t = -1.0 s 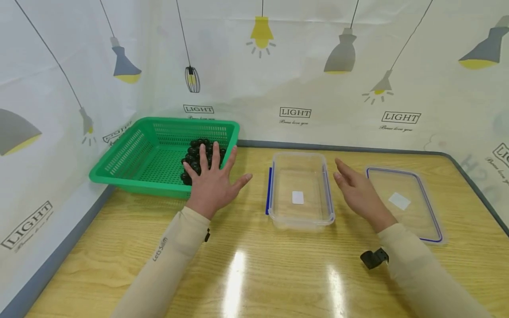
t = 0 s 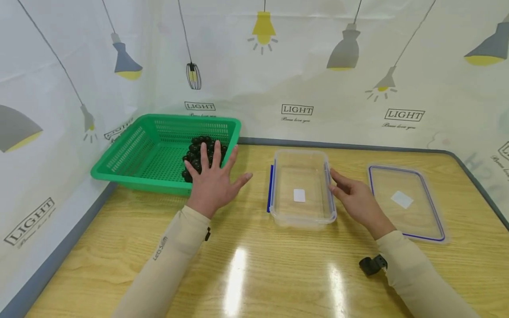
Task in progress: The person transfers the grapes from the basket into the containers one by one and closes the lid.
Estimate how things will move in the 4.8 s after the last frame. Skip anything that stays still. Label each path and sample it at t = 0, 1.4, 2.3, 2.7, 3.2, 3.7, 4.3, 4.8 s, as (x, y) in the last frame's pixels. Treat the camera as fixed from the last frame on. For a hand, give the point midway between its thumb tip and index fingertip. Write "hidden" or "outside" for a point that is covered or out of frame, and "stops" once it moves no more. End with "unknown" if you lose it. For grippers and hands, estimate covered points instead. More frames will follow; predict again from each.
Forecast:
bunch of dark grapes: (204, 151) (209, 155) (211, 156) (212, 156) (212, 155) (211, 154) (221, 130) (281, 135)
left hand: (245, 160) (214, 162) (216, 165) (216, 165) (216, 165) (213, 158) (222, 132) (279, 136)

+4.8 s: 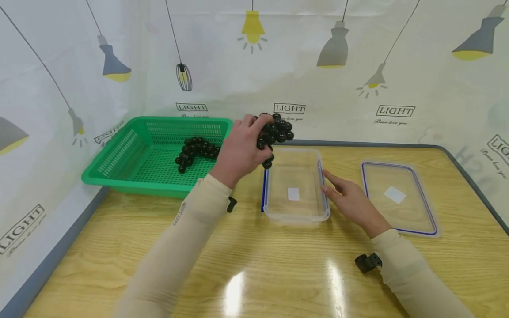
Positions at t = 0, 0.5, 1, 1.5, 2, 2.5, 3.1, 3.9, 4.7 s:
bunch of dark grapes: (272, 134) (300, 152) (304, 160) (304, 167) (303, 170) stops
left hand: (270, 136) (297, 151) (303, 159) (304, 166) (302, 168) (301, 170) (301, 171) (307, 173) (307, 169)

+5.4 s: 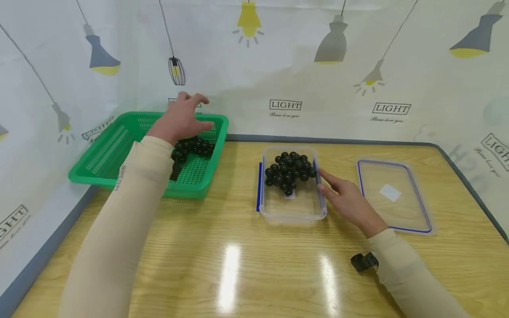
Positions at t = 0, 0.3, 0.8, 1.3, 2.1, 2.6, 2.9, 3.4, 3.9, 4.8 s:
bunch of dark grapes: (190, 148) (190, 148) (194, 147) (195, 148) (187, 138) (195, 123) (227, 132) (282, 171) (299, 190) (304, 195)
left hand: (216, 117) (195, 138) (201, 143) (200, 146) (192, 134) (200, 117) (229, 126) (282, 158) (302, 176) (312, 192)

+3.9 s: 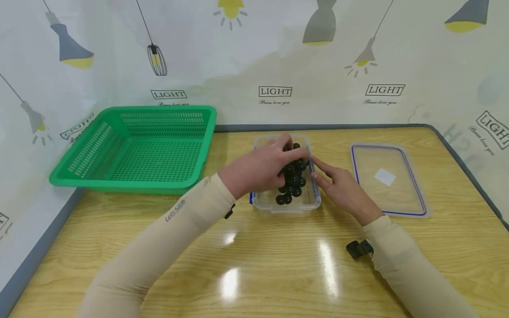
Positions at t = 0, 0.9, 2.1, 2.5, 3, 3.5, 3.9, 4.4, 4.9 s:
bunch of dark grapes: (289, 183) (295, 187) (295, 190) (294, 190) (282, 196) stops
left hand: (294, 167) (305, 182) (303, 191) (304, 189) (296, 164) (332, 138) (360, 153) (353, 161) (356, 164)
right hand: (309, 164) (310, 165) (309, 165) (310, 165) (310, 164) (349, 150) (409, 147) (413, 161) (410, 163)

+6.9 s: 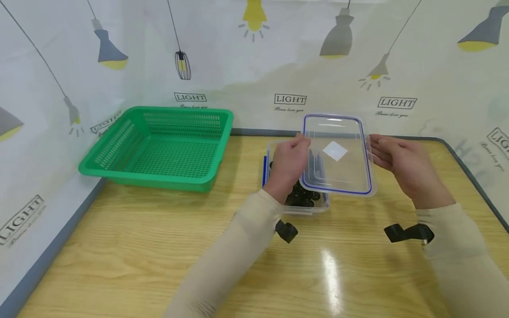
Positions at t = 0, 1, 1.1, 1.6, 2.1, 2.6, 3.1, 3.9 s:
clear lid with blue seal: (336, 154) (299, 163) (300, 161) (303, 142) (310, 122) (310, 118) (315, 113) (314, 141)
left hand: (307, 142) (267, 149) (267, 147) (267, 129) (268, 121) (267, 120) (266, 121) (264, 153)
right hand: (370, 139) (331, 146) (332, 145) (342, 131) (354, 119) (354, 119) (359, 118) (345, 137)

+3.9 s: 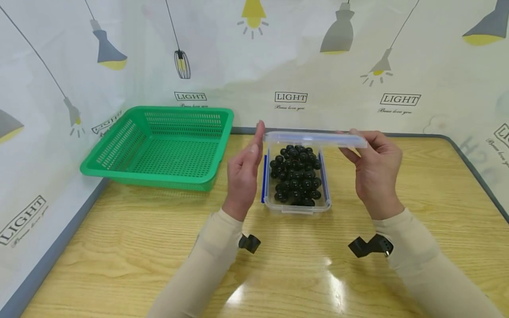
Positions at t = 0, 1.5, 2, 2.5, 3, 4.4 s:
clear lid with blue seal: (314, 140) (300, 171) stops
left hand: (264, 152) (269, 163) (268, 162) stops
right hand: (346, 136) (325, 162) (324, 163) (322, 163) (320, 165) (326, 167)

